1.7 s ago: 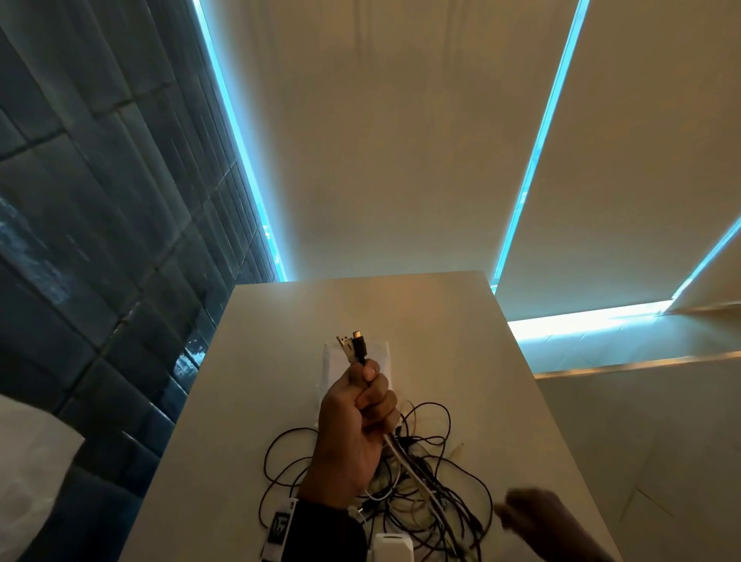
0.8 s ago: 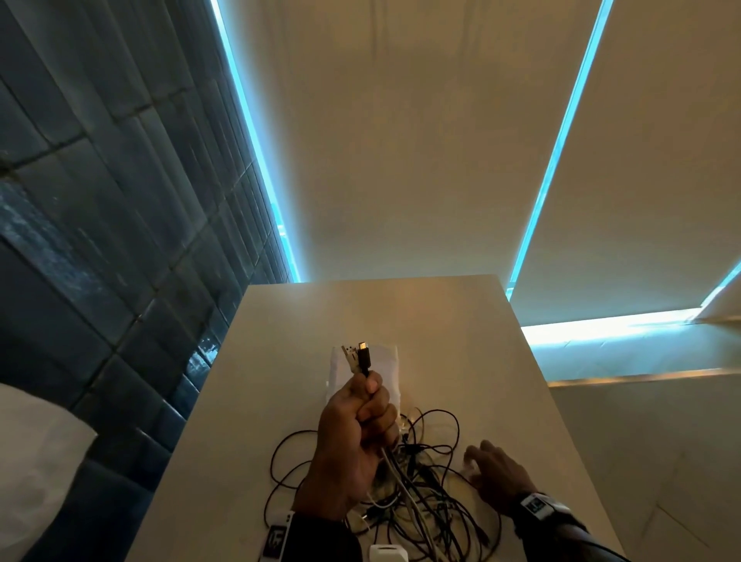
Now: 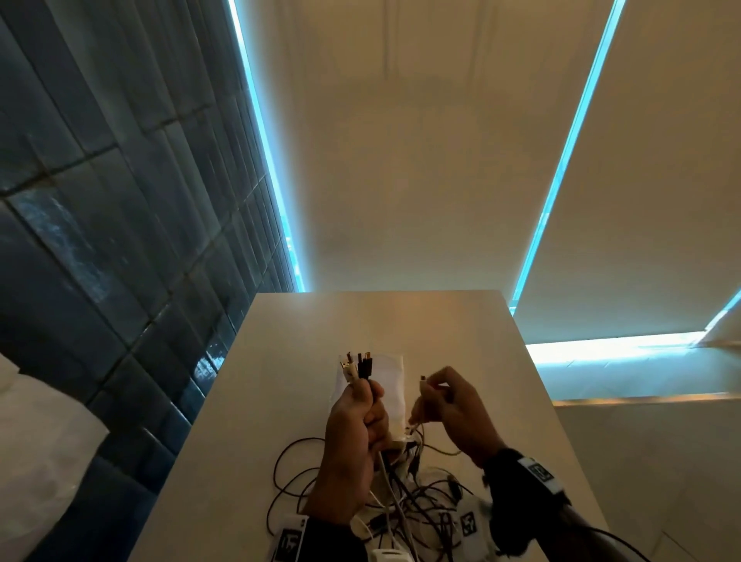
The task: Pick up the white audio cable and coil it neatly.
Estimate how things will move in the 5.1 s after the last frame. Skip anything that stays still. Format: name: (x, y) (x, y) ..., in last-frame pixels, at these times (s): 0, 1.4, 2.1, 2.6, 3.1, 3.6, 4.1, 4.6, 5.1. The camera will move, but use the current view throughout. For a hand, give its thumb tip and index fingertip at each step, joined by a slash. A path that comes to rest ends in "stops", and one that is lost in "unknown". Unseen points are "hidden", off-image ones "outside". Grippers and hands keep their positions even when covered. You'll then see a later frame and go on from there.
bundle of black and white cables: (384, 468) (348, 434) (343, 444) (342, 428) (346, 439) (345, 441) (350, 431) stops
white cable: (415, 426) (352, 402) (373, 399) (356, 416) (366, 418) (376, 378) (356, 401) (364, 388) (366, 390)
left hand: (363, 379)/(384, 393) (323, 359)/(345, 381) (325, 356)/(343, 382) (318, 355)/(334, 380) (320, 357)/(337, 383) (319, 354)/(338, 379) (324, 350)/(342, 375) (330, 347)/(348, 376) (333, 347)/(351, 376)
right hand: (424, 386)/(428, 393) (363, 410)/(366, 423) (391, 405)/(389, 422) (363, 420)/(365, 442) (387, 431)/(391, 449) (406, 390)/(404, 409) (358, 413)/(358, 434) (374, 413)/(382, 436) (403, 443)/(403, 462)

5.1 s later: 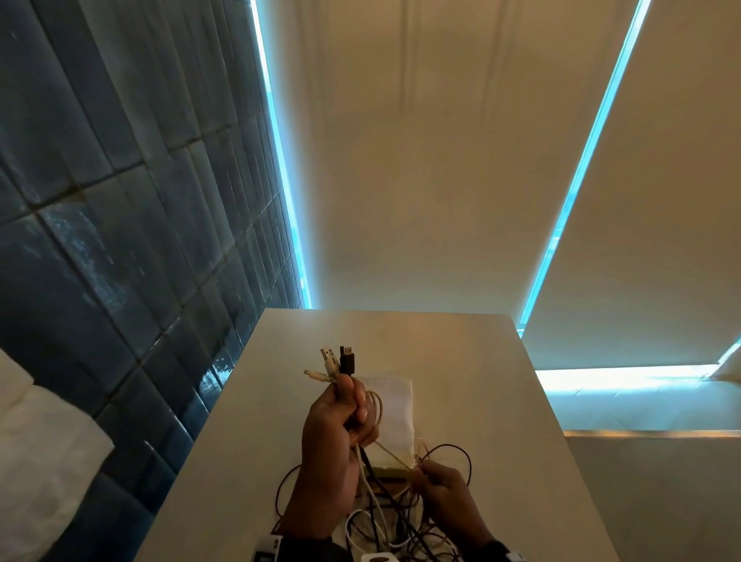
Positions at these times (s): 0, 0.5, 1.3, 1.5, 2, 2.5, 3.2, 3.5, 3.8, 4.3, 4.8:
white cable: (377, 417) (380, 413) (376, 408) (379, 406) (373, 396) (368, 405) (376, 407) (366, 411) (366, 406) stops
left hand: (348, 373)/(367, 405) (349, 378)/(376, 399) (343, 372)/(357, 400) (346, 371)/(361, 399) (342, 372)/(358, 400) (337, 368)/(356, 392) (343, 374)/(359, 401) (339, 376)/(350, 399) (344, 382)/(369, 403) (340, 373)/(356, 397) (341, 379)/(356, 406)
right hand: (412, 473)/(412, 495) (395, 399)/(390, 422) (391, 456)/(400, 476) (398, 469)/(403, 489) (411, 399)/(404, 421) (381, 418)/(387, 447) (390, 474)/(399, 497) (410, 440)/(406, 458) (388, 397)/(380, 417) (381, 436)/(382, 462) (390, 450)/(396, 474)

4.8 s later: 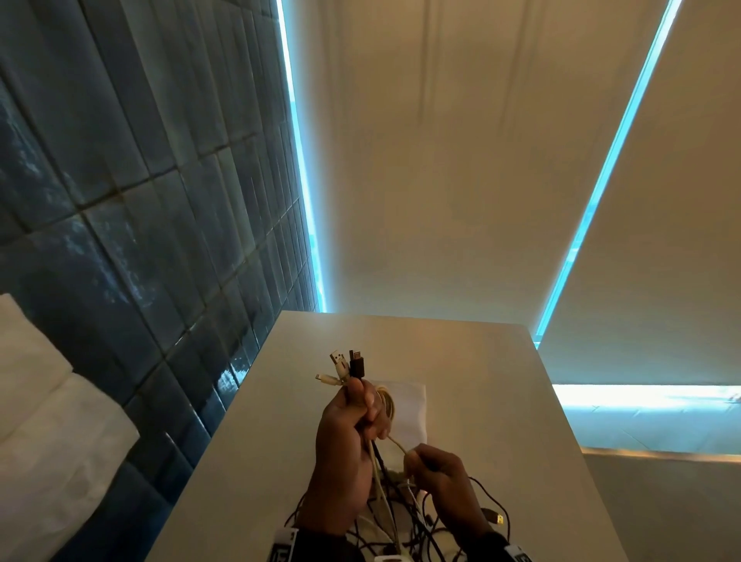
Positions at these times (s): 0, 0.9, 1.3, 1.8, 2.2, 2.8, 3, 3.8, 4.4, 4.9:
bundle of black and white cables: (377, 463) (374, 461) (379, 447) (388, 453) (376, 461) (383, 460) (380, 464) (371, 464) (373, 455) (371, 457)
white cable: (387, 408) (383, 404) (387, 391) (397, 399) (386, 403) (394, 399) (393, 404) (387, 410) (385, 400) (383, 401)
left hand: (359, 379)/(373, 405) (362, 383)/(386, 401) (356, 367)/(368, 391) (370, 370)/(382, 395) (361, 375)/(379, 397) (366, 373)/(377, 398) (361, 376)/(374, 404) (359, 377)/(372, 405) (357, 372)/(370, 399) (358, 376)/(366, 399)
right hand: (403, 452)/(410, 476) (400, 413)/(394, 428) (414, 452)/(416, 470) (427, 476)/(428, 492) (421, 398)/(414, 411) (410, 442)/(413, 471) (416, 455)/(419, 479) (426, 412)/(421, 427) (406, 438)/(409, 463) (418, 474)/(425, 496)

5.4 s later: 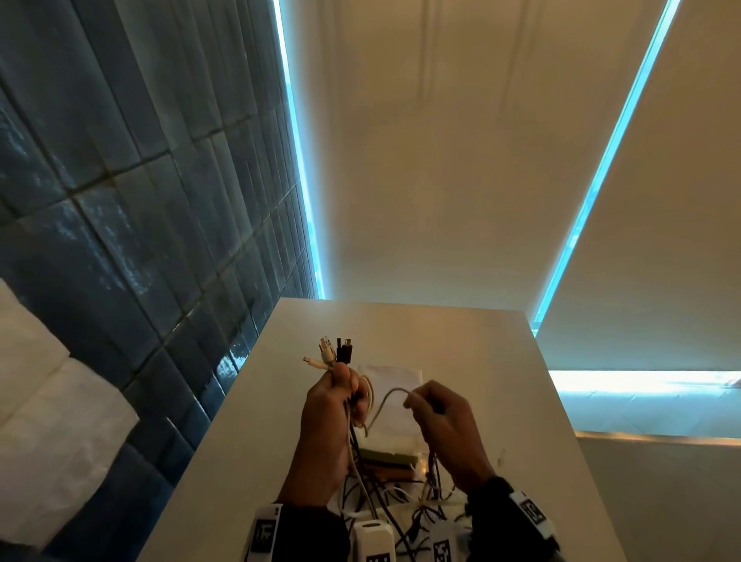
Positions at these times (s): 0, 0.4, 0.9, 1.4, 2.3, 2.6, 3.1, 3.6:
bundle of black and white cables: (352, 446) (367, 443) (364, 435) (365, 436) (373, 444) (369, 438) (359, 436) (341, 444)
white cable: (368, 396) (376, 392) (379, 381) (379, 382) (377, 393) (381, 385) (374, 385) (361, 391)
left hand: (341, 361)/(356, 387) (354, 361)/(379, 384) (345, 354)/(358, 380) (346, 357)/(360, 382) (355, 365)/(384, 380) (353, 360)/(366, 383) (339, 357)/(355, 384) (328, 358)/(342, 385)
right hand: (408, 396)/(408, 410) (390, 400)/(388, 417) (404, 440)/(404, 456) (401, 446)/(404, 459) (391, 408)/(385, 425) (396, 432)/(394, 448) (393, 450)/(397, 465) (412, 431)/(410, 449)

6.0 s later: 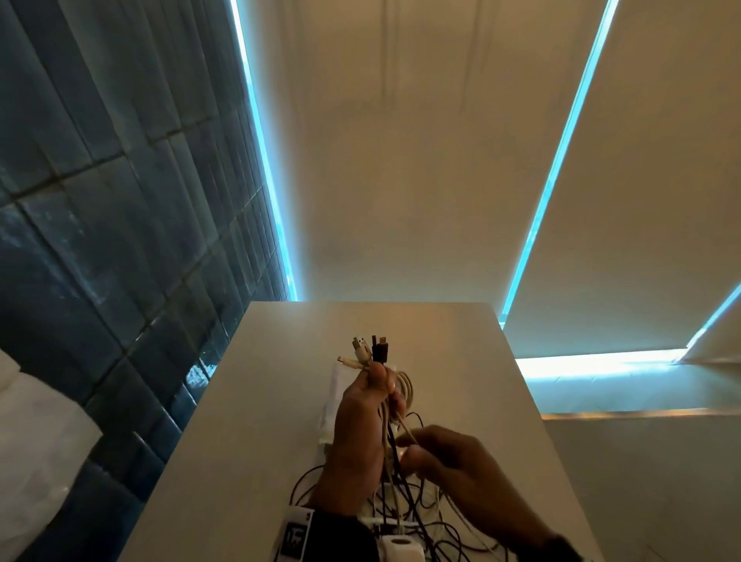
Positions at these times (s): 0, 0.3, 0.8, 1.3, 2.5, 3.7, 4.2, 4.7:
bundle of black and white cables: hidden (367, 466) hidden hidden (356, 441) (406, 428) (395, 431) (393, 462)
white cable: hidden (413, 400) hidden hidden (402, 435) (402, 437) (428, 459) (418, 473)

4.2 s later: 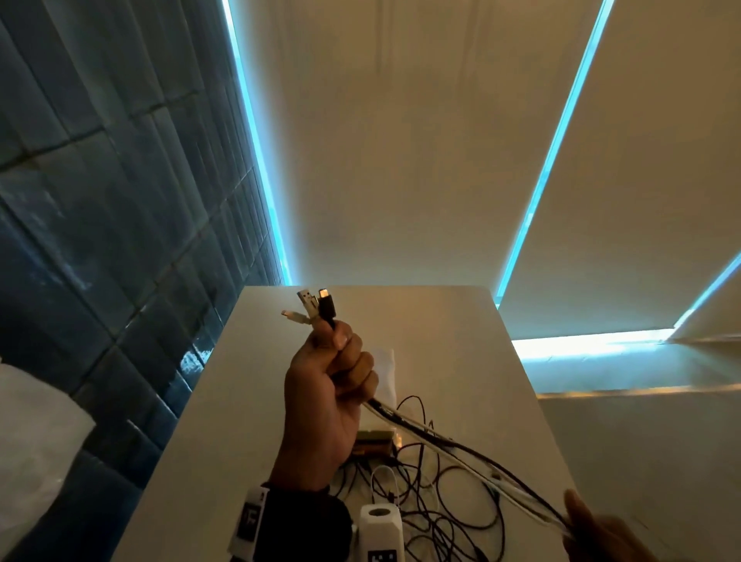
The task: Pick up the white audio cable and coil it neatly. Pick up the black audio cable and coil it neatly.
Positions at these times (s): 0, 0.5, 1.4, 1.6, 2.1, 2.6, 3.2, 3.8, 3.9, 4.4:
bundle of black and white cables: (399, 421) (397, 452) (381, 454) (383, 454) (384, 438) (355, 428) (345, 429) (349, 432) (355, 436) (339, 444)
white cable: (434, 448) (424, 462) hidden hidden hidden hidden (371, 436) (371, 445) (371, 446) (372, 455)
black USB data cable: (472, 498) (472, 498) (432, 385) (406, 384) (381, 387) (367, 401) (373, 402) (358, 388) (358, 377) (350, 389)
left hand: (332, 322)/(343, 350) (364, 340)/(378, 372) (372, 362)/(390, 376) (387, 359)/(400, 370) (364, 347)/(386, 375) (330, 340)/(347, 368) (323, 335)/(338, 360) (318, 338)/(342, 359) (316, 338)/(335, 364) (311, 349)/(327, 373)

